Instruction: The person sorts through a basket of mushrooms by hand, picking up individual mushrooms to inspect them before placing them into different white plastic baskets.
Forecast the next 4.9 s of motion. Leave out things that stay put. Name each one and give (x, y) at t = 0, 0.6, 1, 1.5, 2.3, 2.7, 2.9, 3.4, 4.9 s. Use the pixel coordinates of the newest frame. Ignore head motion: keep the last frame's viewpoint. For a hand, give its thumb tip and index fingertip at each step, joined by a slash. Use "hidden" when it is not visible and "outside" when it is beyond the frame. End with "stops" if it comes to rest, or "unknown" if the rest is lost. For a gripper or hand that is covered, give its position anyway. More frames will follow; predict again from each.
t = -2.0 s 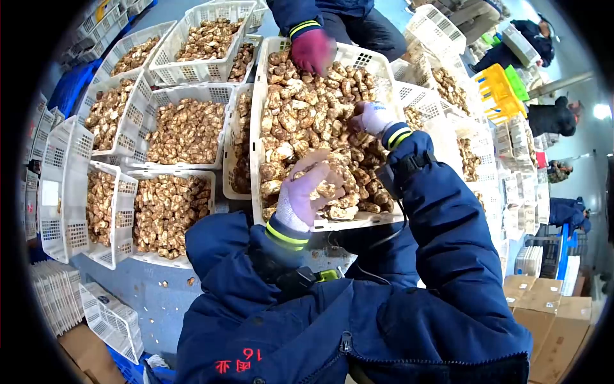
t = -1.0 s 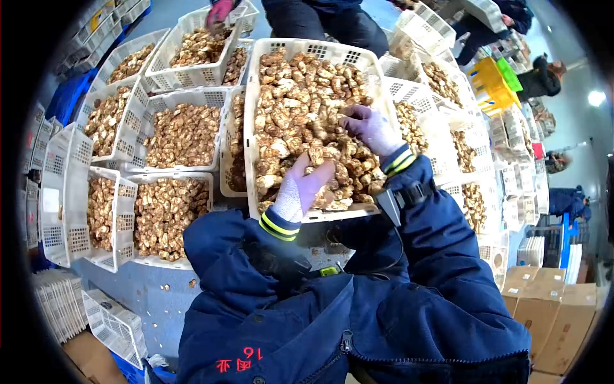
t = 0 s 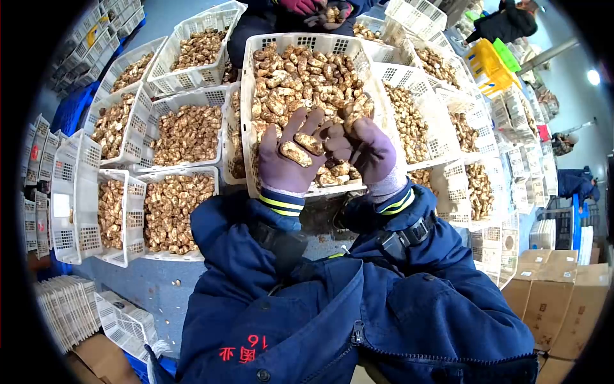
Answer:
pale slender mushroom: (296, 154) (289, 155) (315, 155) (316, 157) (316, 156) (315, 156) (324, 164) (202, 158) hidden
short tan mushroom: (309, 143) (301, 145) (308, 141) (316, 138) (170, 100) hidden hidden hidden hidden
brown-capped mushroom: (353, 123) (353, 130) (328, 138) (350, 136) (359, 134) (341, 137) (339, 142) (165, 143) hidden
left hand: (289, 132)/(307, 110) (268, 125)/(301, 111) (307, 143)/(310, 117) (307, 140)/(312, 119) (170, 99)/(171, 81) (304, 131)/(322, 132) (334, 176)/(330, 138) (164, 148)/(192, 130) (301, 142)/(310, 131)
right hand: (363, 124)/(343, 121) (365, 134)/(346, 137) (334, 147)/(328, 145) (356, 137)/(345, 134) (369, 135)/(358, 137) (358, 149)/(342, 138) (346, 158)/(346, 138) (376, 144)/(373, 135) (340, 145)/(340, 128)

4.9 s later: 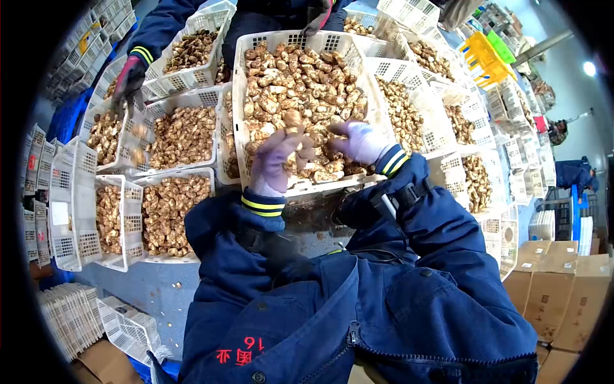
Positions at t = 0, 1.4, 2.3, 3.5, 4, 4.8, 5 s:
long pale mushroom: hidden (261, 132) (275, 147) (279, 144) (298, 141) (306, 146) (310, 153)
plump brown mushroom: hidden hidden hidden (269, 156) (290, 153) (298, 159) (305, 164)
long brown-capped mushroom: hidden hidden hidden (335, 130) (341, 127) (317, 139) (311, 142)
left hand: (293, 140)/(302, 129) (240, 129)/(259, 105) (280, 158)/(274, 123) (236, 123)/(271, 109) (257, 120)/(299, 117) (325, 160)/(287, 119) (326, 167)/(298, 134)
right hand: (333, 142)/(333, 124) (340, 137)/(340, 136) (329, 143)/(322, 130) (345, 132)/(330, 125) (352, 134)/(339, 122) (326, 132)/(320, 102) (312, 148)/(305, 132)

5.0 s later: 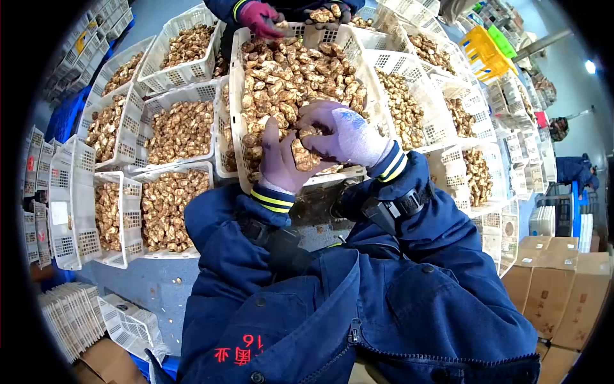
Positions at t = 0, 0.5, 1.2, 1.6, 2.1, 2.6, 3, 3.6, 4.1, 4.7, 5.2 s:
long pale mushroom: (308, 144) (315, 159) (242, 137) (265, 131) (260, 127) (171, 91) hidden hidden hidden hidden hidden
plump brown mushroom: (303, 156) (301, 167) (240, 152) (261, 150) (255, 144) hidden hidden hidden hidden hidden hidden
long brown-capped mushroom: (309, 132) (340, 111) (142, 167) hidden hidden hidden hidden hidden hidden hidden hidden
left hand: (325, 159)/(295, 124) (315, 164)/(321, 138) (212, 118)/(231, 106) (250, 124)/(255, 104) (213, 120)/(252, 105) (136, 103)/(140, 99) (182, 238)/(171, 235) (194, 194)/(186, 180) (158, 220)/(147, 219) (206, 227)/(206, 228) (186, 128)/(187, 113)
right hand: (310, 139)/(303, 123) (354, 99)/(331, 86) (334, 113)/(326, 103) (344, 139)/(341, 131) (344, 140)/(343, 133) (345, 141)/(342, 133) (341, 141)/(339, 135) (344, 141)/(341, 136) (346, 140)/(344, 136) (345, 141)/(345, 136) (373, 130)/(372, 119)

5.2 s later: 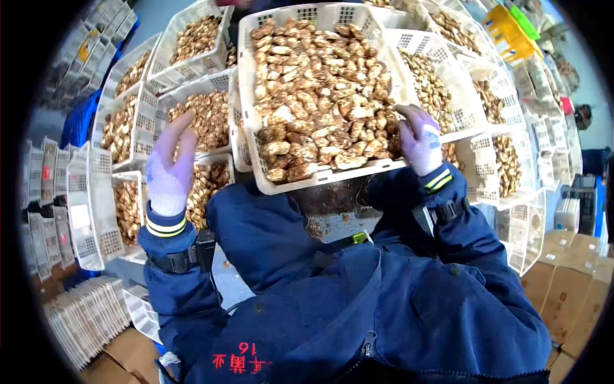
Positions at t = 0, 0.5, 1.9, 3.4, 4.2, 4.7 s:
tan tapered mushroom: hidden hidden (284, 140) (345, 150) (247, 188) hidden
left hand: (189, 133)/(190, 116) (302, 112)/(309, 102) (298, 150)/(278, 107) (336, 128)/(353, 125) (229, 160)/(243, 141) (276, 152)/(279, 140)
right hand: (399, 121)/(398, 109) (411, 124)/(411, 115) (386, 132)/(375, 123) (398, 137)/(384, 125) (402, 133)/(394, 121) (392, 139)/(387, 128)

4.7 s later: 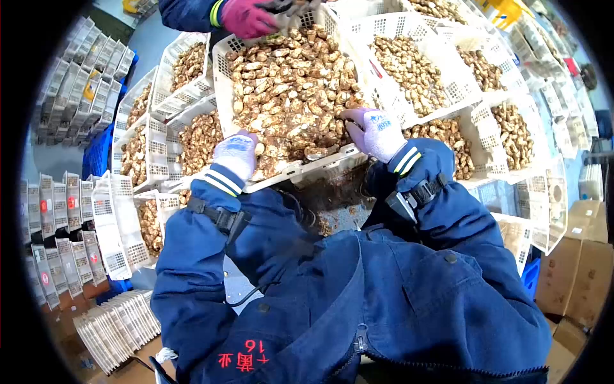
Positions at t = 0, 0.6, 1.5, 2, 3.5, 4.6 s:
handful of small mushrooms: hidden hidden hidden hidden (248, 133) (306, 132)
left hand: (251, 156)/(253, 145) (234, 149)/(250, 128) (292, 131)/(289, 119) (298, 129)/(296, 123) (243, 131)/(250, 105) (318, 134)/(313, 118)
right hand: (351, 123)/(347, 115) (347, 123)/(344, 116) (356, 126)/(349, 116) (353, 123)/(349, 114) (350, 120)/(345, 112) (341, 113)/(319, 125)

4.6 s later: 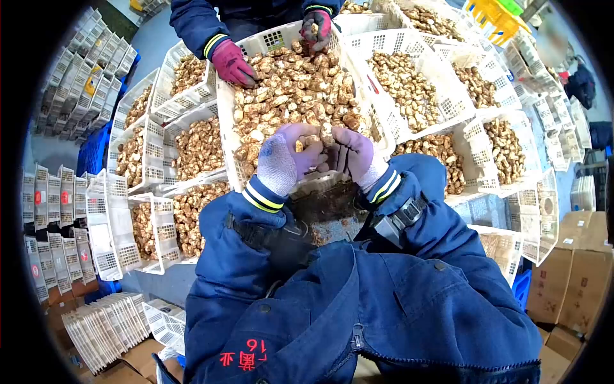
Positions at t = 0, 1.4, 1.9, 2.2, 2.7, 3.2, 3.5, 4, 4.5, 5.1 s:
handful of small mushrooms: (305, 144) (196, 154) (142, 98) hidden hidden hidden hidden hidden hidden hidden
left hand: (317, 147)/(312, 131) (173, 148)/(184, 131) (123, 106)/(138, 105) (243, 108)/(249, 105) (318, 157)/(318, 144) (257, 127)/(256, 121) (258, 144)/(254, 136) (312, 85)/(312, 76) (330, 87)/(322, 86) (340, 108)/(337, 92)
right hand: (339, 128)/(318, 139) (388, 100)/(375, 96) (331, 130)/(333, 121) (360, 118)/(352, 107) (377, 113)/(374, 99) (363, 122)/(356, 111) (356, 134)/(349, 120) (353, 134)/(350, 116) (349, 140)/(348, 117) (349, 138)/(348, 118)

